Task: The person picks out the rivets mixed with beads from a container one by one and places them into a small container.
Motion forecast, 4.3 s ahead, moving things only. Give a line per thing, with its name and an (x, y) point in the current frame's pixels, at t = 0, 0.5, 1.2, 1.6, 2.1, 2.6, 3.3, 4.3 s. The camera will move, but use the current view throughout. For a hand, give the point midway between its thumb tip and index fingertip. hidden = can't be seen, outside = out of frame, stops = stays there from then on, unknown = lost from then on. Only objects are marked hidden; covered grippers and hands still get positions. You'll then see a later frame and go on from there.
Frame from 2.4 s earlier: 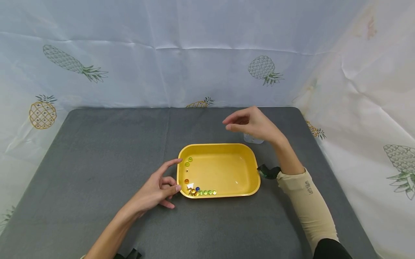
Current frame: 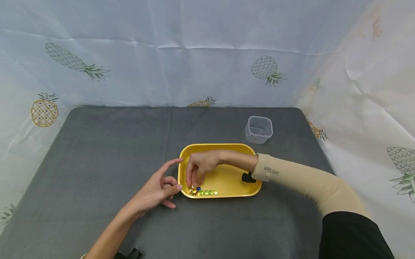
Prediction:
small gold rivet: hidden hidden hidden hidden (192, 183) (193, 176) (196, 165) (211, 145)
right hand: (193, 188) (192, 190) (192, 191) (191, 191) (191, 185) (192, 177) (197, 167) (212, 146)

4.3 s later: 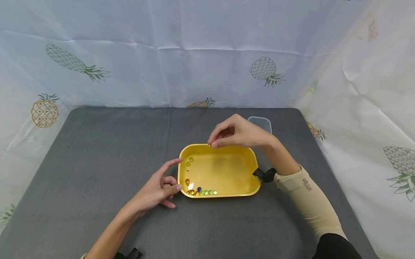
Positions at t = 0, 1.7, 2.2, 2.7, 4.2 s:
small gold rivet: (210, 145) (247, 122) (254, 119) (258, 120) (255, 124)
right hand: (212, 147) (251, 123) (257, 120) (260, 120) (258, 123)

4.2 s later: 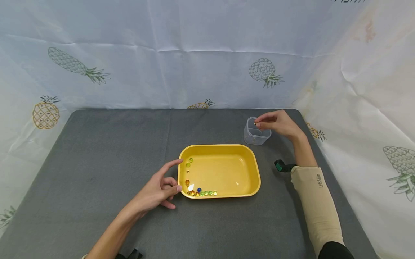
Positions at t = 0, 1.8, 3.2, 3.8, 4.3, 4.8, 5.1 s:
right hand: (257, 124) (255, 123) (227, 129) (207, 142) (193, 154) (188, 165) (188, 172)

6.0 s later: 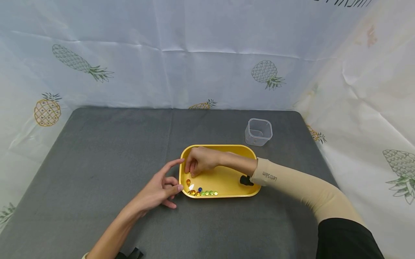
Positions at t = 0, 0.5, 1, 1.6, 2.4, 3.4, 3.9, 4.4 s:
small metal rivet with dark center: hidden hidden (190, 174) (195, 166) (208, 146) (228, 132) (240, 127) (248, 126)
right hand: (187, 176) (188, 176) (189, 174) (195, 168) (209, 148) (230, 133) (242, 128) (250, 126)

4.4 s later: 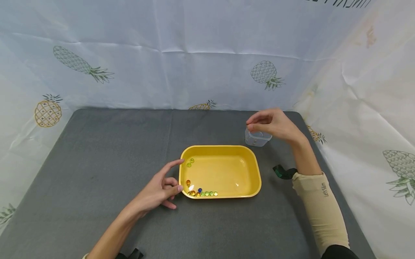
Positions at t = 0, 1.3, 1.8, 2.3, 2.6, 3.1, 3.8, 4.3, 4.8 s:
right hand: (250, 127) (257, 128) (257, 129) (257, 129) (258, 129) (257, 129) (250, 127) (238, 130) (218, 137)

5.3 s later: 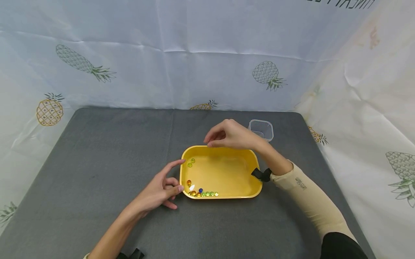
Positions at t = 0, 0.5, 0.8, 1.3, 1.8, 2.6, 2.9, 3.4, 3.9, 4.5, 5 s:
right hand: (207, 146) (196, 162) (191, 172) (189, 184) (189, 184) (189, 188) (189, 189) (189, 191) (190, 189) (192, 186) (195, 179)

